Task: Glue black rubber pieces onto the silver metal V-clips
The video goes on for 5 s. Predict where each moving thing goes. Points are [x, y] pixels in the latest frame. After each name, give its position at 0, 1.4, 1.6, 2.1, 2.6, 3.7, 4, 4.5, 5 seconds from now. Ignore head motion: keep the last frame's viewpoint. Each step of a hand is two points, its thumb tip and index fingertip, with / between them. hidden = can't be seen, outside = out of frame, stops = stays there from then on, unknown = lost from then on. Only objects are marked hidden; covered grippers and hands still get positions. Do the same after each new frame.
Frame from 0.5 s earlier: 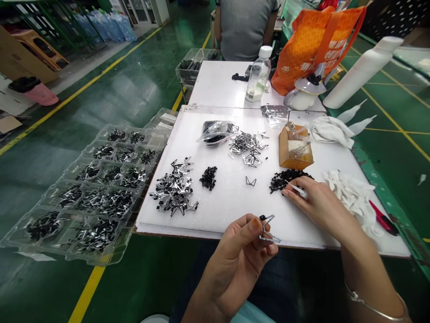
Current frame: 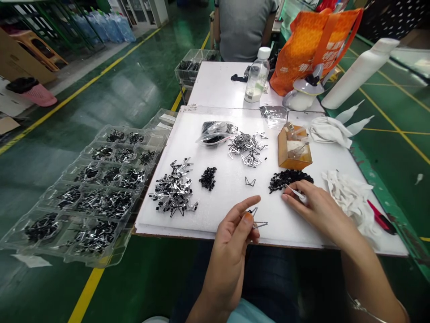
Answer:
silver metal V-clip: [256, 219] [263, 222] [265, 222] [277, 229] [283, 236] [298, 239] [294, 240] [261, 223] [257, 235]
small white glue bottle with long nozzle: [300, 196] [305, 254] [307, 251] [307, 253] [309, 254] [326, 256] [325, 255] [334, 176] [380, 178]
small black rubber piece: hidden [306, 225] [304, 227] [298, 231] [296, 236] [300, 239] [296, 238] [269, 227] [267, 237]
left hand: [255, 207]/[255, 197] [269, 223]/[254, 205] [268, 224]/[260, 206] [274, 233]/[268, 219] [277, 237]/[278, 231] [274, 243]/[297, 244] [278, 247]/[300, 240] [271, 220]/[253, 208] [263, 234]/[253, 225]
right hand: [284, 195]/[285, 198] [305, 226]/[302, 223] [299, 226]/[297, 218] [295, 230]/[298, 229] [293, 233]/[299, 235] [296, 242]/[301, 243] [294, 238]/[300, 227] [314, 153]/[312, 144] [393, 140]/[364, 158]

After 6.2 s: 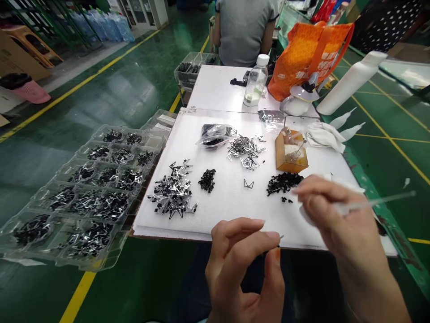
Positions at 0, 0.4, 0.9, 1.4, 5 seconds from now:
small white glue bottle with long nozzle: [326, 211] [321, 249] [317, 255] [320, 253] hidden
left hand: [264, 248]/[279, 240] [270, 250]/[293, 244] [274, 249]/[297, 239] [275, 248]/[296, 235] unknown
right hand: [296, 205]/[288, 204] [291, 239]/[289, 246] [293, 240]/[294, 247] [296, 237]/[297, 245] unknown

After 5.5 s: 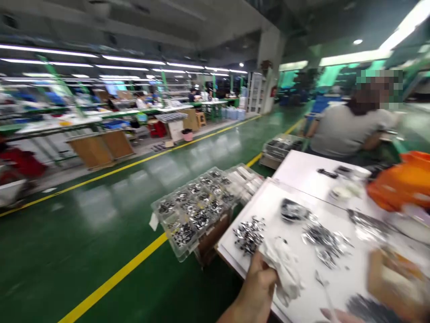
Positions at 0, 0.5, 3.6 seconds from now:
crumpled white cloth: [282, 265] [300, 280] outside
left hand: [290, 274]/[282, 250] [301, 264]/[297, 271] [284, 258]/[276, 248]

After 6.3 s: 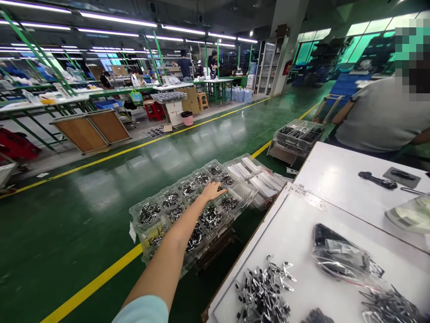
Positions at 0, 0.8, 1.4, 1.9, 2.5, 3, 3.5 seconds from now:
handful of silver metal clips: hidden [219, 186] [210, 176] [224, 166] outside outside hidden
left hand: [223, 192]/[222, 188] [223, 189]/[221, 185] [216, 171]/[213, 170] [232, 148]/[233, 150] outside outside [427, 272]/[404, 253]

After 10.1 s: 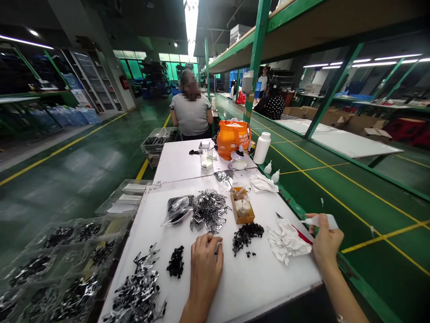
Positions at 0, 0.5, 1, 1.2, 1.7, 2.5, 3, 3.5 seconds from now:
small white glue bottle with long nozzle: [324, 222] [326, 226] [315, 230] [264, 242] [252, 254] [261, 249] [267, 248] [267, 248]
left hand: [216, 244]/[222, 242] [223, 249]/[228, 247] [231, 255]/[232, 254] [233, 256]/[234, 255] [229, 251]/[230, 251] [210, 249]/[209, 247] [181, 278]/[179, 276] [188, 231]/[186, 222]
right hand: [319, 213]/[311, 216] [320, 217]/[313, 219] [300, 221]/[301, 216] [255, 239]/[256, 239] [239, 251]/[239, 250] [246, 242]/[246, 243] [249, 242]/[252, 240] [250, 241]/[252, 239]

